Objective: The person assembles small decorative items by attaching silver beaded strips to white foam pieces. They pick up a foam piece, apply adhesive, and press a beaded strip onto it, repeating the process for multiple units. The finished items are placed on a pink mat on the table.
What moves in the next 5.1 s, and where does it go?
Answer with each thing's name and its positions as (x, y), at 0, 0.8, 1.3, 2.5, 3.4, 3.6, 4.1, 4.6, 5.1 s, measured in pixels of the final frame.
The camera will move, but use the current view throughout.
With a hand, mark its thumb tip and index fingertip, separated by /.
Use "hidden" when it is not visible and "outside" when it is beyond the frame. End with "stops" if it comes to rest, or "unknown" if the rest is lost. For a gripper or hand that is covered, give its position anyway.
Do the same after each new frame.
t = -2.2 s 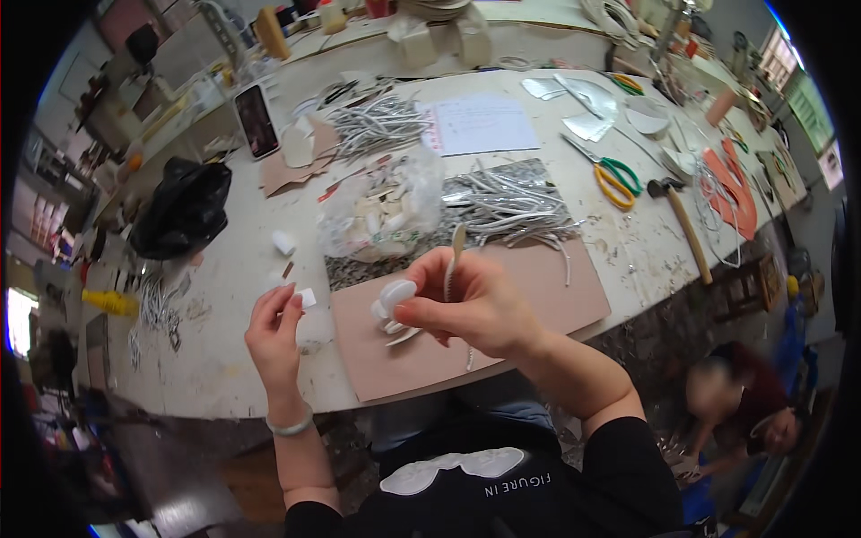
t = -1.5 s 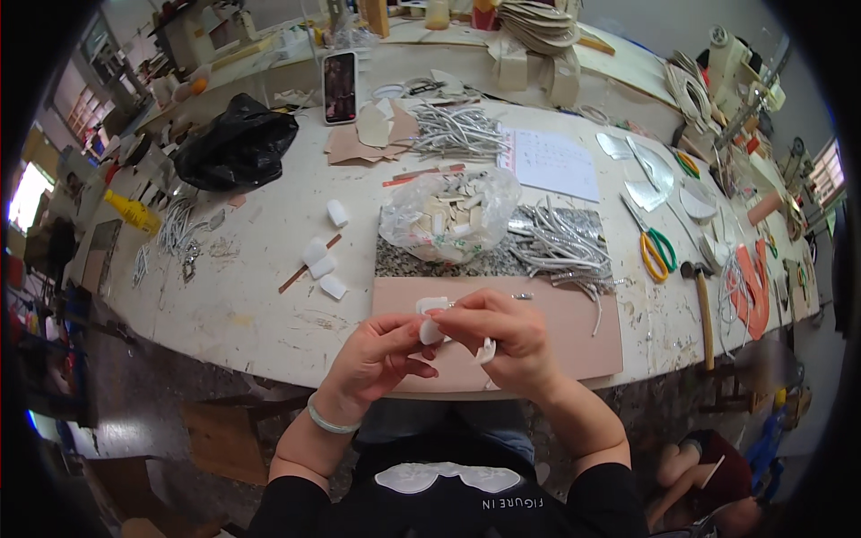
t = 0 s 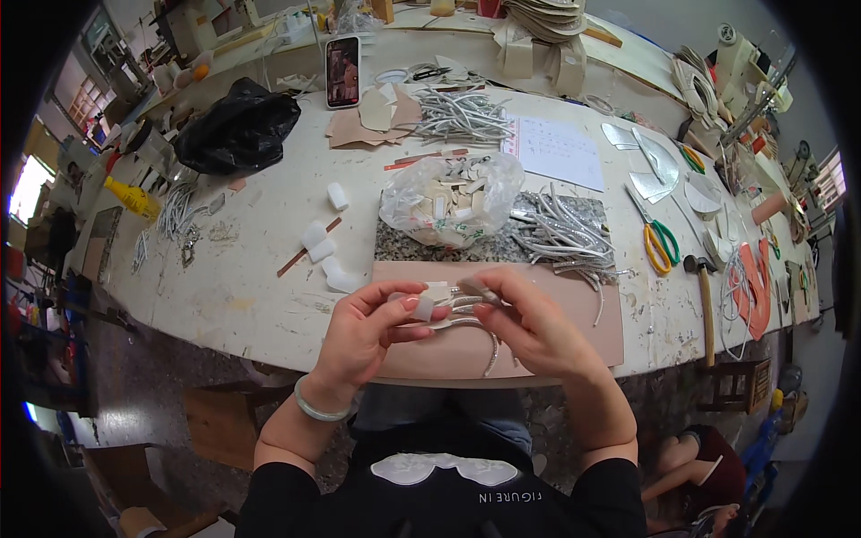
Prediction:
silver beaded strip with oval tab: (474, 299) (463, 332) (459, 332) (462, 287) (496, 299) stops
white adhesive patch: (422, 308) (429, 330) (427, 328) hidden hidden hidden hidden hidden hidden
silver beaded strip: hidden hidden hidden hidden hidden hidden (590, 185) (646, 205) (642, 206)
left hand: (407, 298)/(423, 287) (410, 339)/(441, 308) (411, 336)/(436, 308) (419, 289)/(426, 271) (445, 335)/(455, 283) (447, 331)/(453, 271) (432, 217)/(433, 193) (444, 215)/(444, 197) (528, 221)/(530, 220)
right hand: (478, 317)/(466, 286) (464, 335)/(463, 345) (459, 333)/(460, 338) (466, 299)/(468, 291) (512, 262)/(515, 248) (552, 230)/(553, 224) (597, 197)/(595, 192) (657, 208)/(655, 193) (654, 201)/(649, 193)

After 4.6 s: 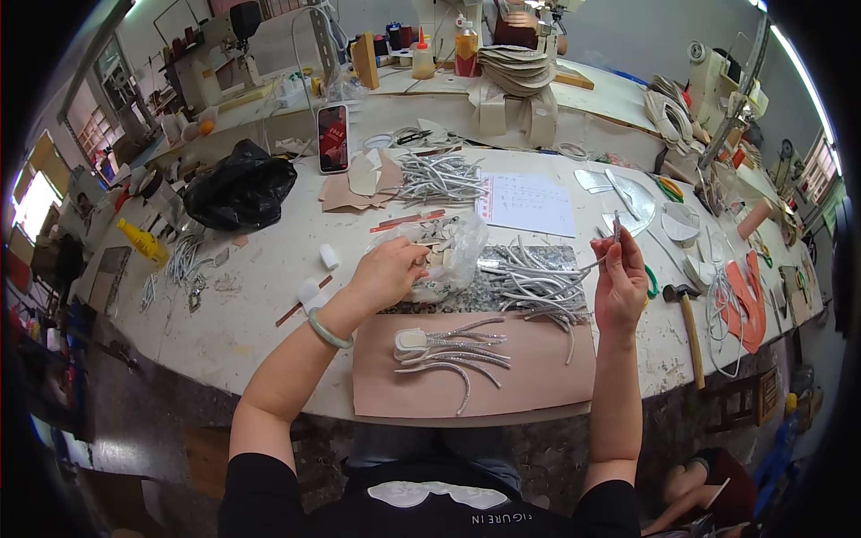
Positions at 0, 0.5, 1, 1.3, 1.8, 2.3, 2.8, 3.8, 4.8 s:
silver beaded strip: (608, 245) (607, 246) (674, 247) (561, 303) (500, 376) (524, 391) (552, 429) (488, 381) (479, 389)
beige oval foam tab: hidden hidden hidden hidden (480, 348) (496, 381) (501, 378) (451, 384) (453, 386)
left hand: (423, 271)/(423, 254) (493, 272)/(495, 271) (562, 296)/(556, 292) (551, 283)/(555, 282) (478, 360)/(488, 357) (483, 393)/(489, 382) (480, 373)/(484, 380) (447, 387)/(456, 374) (449, 385)/(455, 377)
right hand: (618, 245)/(617, 231) (618, 239)/(613, 232) (669, 254)/(667, 246) (568, 307)/(577, 288) (507, 369)/(495, 346) (510, 389)/(504, 369) (527, 402)/(532, 385) (495, 391)/(487, 368) (484, 395)/(472, 374)

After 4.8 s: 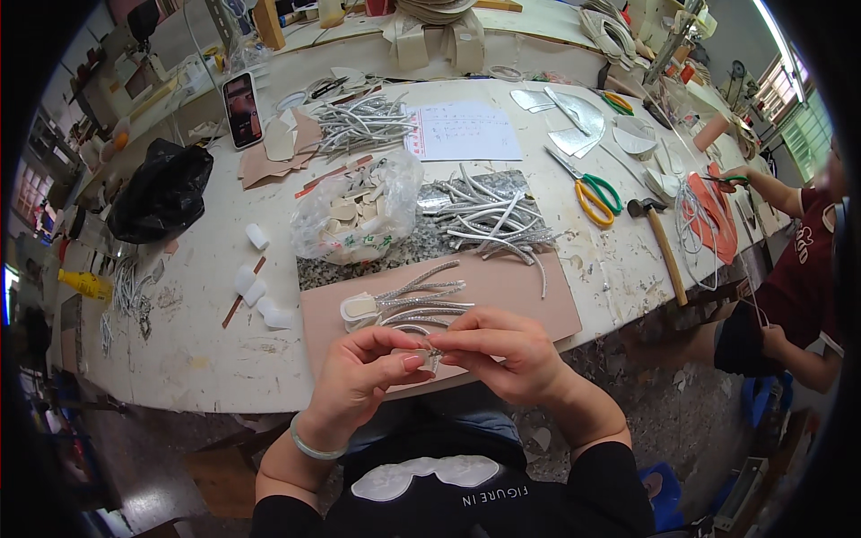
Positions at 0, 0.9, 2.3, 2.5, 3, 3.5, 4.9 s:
silver beaded strip: (444, 354) (472, 349) (416, 367) (416, 367) (412, 371) (400, 307) hidden
beige oval foam tab: (414, 356) (438, 353) (388, 375) (388, 376) (383, 374) (360, 312) hidden
left hand: (409, 356)/(415, 344) (367, 342)/(359, 306) (369, 362)/(396, 350) (382, 375)/(398, 351) (384, 374)/(397, 350) (361, 342)/(339, 282) (446, 256)/(447, 215)
right hand: (452, 359)/(431, 340) (454, 364)/(458, 353) (428, 373)/(426, 365) (428, 373)/(428, 365) (426, 373)/(423, 361) (407, 314)/(407, 300) (542, 215)/(537, 200)

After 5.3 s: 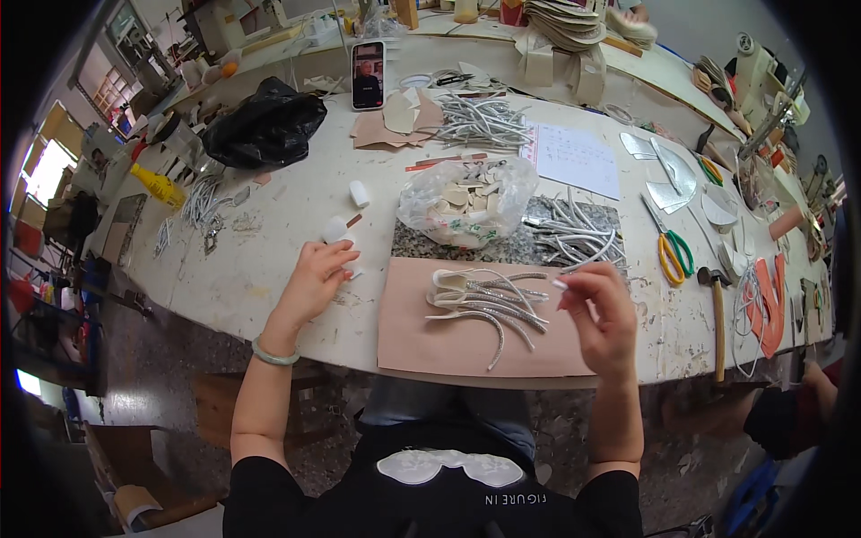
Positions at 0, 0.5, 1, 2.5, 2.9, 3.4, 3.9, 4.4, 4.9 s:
silver beaded strip: (572, 291) (480, 326) (407, 331) hidden (494, 225) (520, 176) (522, 227) (502, 290) (614, 334)
white adhesive patch: (346, 273) (357, 285) (377, 322) hidden hidden hidden hidden hidden hidden
beige oval foam tab: hidden hidden hidden hidden (460, 214) (500, 166) (493, 220) (485, 257) (449, 267)
left hand: (347, 269)/(351, 256) (358, 288)/(355, 285) (370, 329)/(384, 311) (422, 227)/(423, 205) (446, 210)/(456, 205) (461, 175)/(458, 175) (478, 211)/(483, 214) (472, 261)/(483, 258) (422, 260)/(434, 260)
right hand: (567, 295)/(568, 282) (476, 334)/(471, 320) (400, 322)/(381, 294) (476, 195)/(473, 184) (482, 224)/(474, 206) (499, 180)/(500, 190) (499, 237)/(510, 242) (505, 287)/(499, 259) (568, 336)/(567, 341)

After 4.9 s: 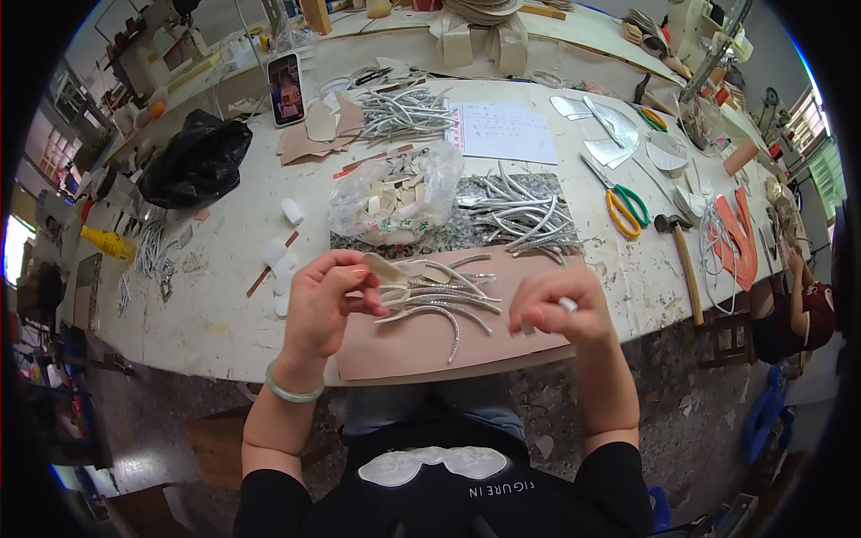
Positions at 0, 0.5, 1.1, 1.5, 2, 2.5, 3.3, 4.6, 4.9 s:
silver beaded strip: (565, 304) (494, 246) (422, 194) (416, 237) (414, 297) (415, 300) (410, 304) (402, 304) (398, 305)
beige oval foam tab: (383, 269) (346, 292) (341, 279) (336, 291) (367, 289) (386, 293) (368, 305) (371, 296) (365, 301)
left hand: (354, 268)/(367, 265) (329, 292)/(329, 297) (334, 286)/(329, 268) (327, 295)/(319, 283) (369, 298)/(360, 267) (375, 309)/(367, 287) (370, 315)/(366, 291) (375, 303)/(370, 279) (371, 308)/(368, 284)
right hand: (515, 315)/(517, 321) (444, 275)/(432, 271) (409, 207)/(405, 185) (415, 251)/(404, 229) (428, 306)/(423, 300) (424, 315)/(424, 306) (423, 307)/(425, 303) (398, 315)/(402, 299) (394, 316)/(398, 303)

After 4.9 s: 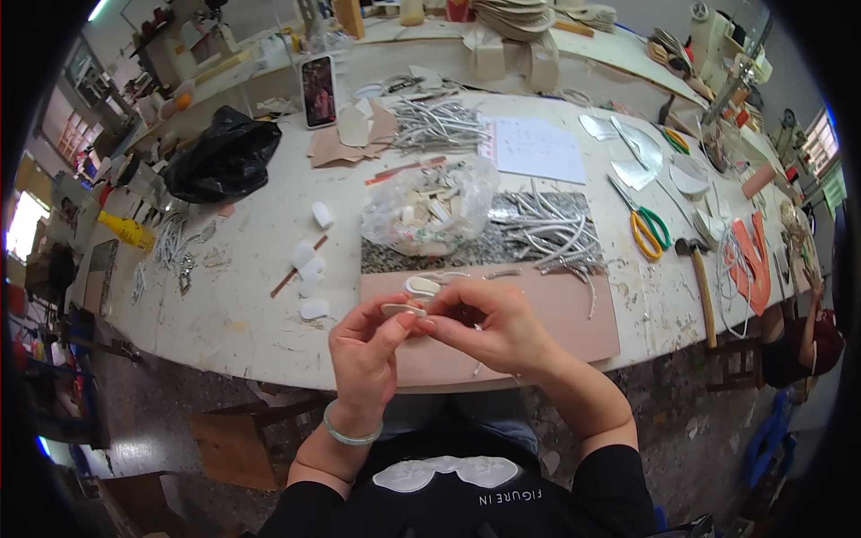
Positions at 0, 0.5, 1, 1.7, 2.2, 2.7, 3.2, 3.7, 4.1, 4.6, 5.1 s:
silver beaded strip: (433, 317) (441, 339) (440, 335) (459, 339) (453, 319) (428, 344) (455, 318) (437, 325) (432, 323) (434, 336) (438, 336)
beige oval foam tab: (401, 311) (414, 334) (409, 333) (424, 343) (421, 313) (398, 343) (424, 308) (403, 318) (397, 314) (396, 334) (386, 333)
white adhesive patch: (313, 309) (313, 309) (313, 309) (313, 310) (345, 317) (385, 357) (408, 327) (386, 333) (361, 313) (373, 315) (385, 326)
left hand: (406, 319)/(404, 295) (389, 340)/(395, 307) (377, 335)/(378, 292) (322, 310)/(315, 299) (342, 312)/(348, 318) (367, 349)/(381, 341) (327, 300)/(299, 275) (377, 343)/(399, 313) (339, 313)/(351, 290) (364, 328)/(370, 285) (376, 342)/(383, 293)
right hand: (430, 328)/(433, 315) (430, 347)/(436, 339) (427, 340)/(432, 342) (444, 351)/(440, 336) (430, 350)/(430, 325) (396, 355)/(393, 342) (422, 334)/(415, 317) (407, 339)/(418, 313) (422, 338)/(424, 318) (424, 347)/(426, 329) (423, 346)/(426, 330)

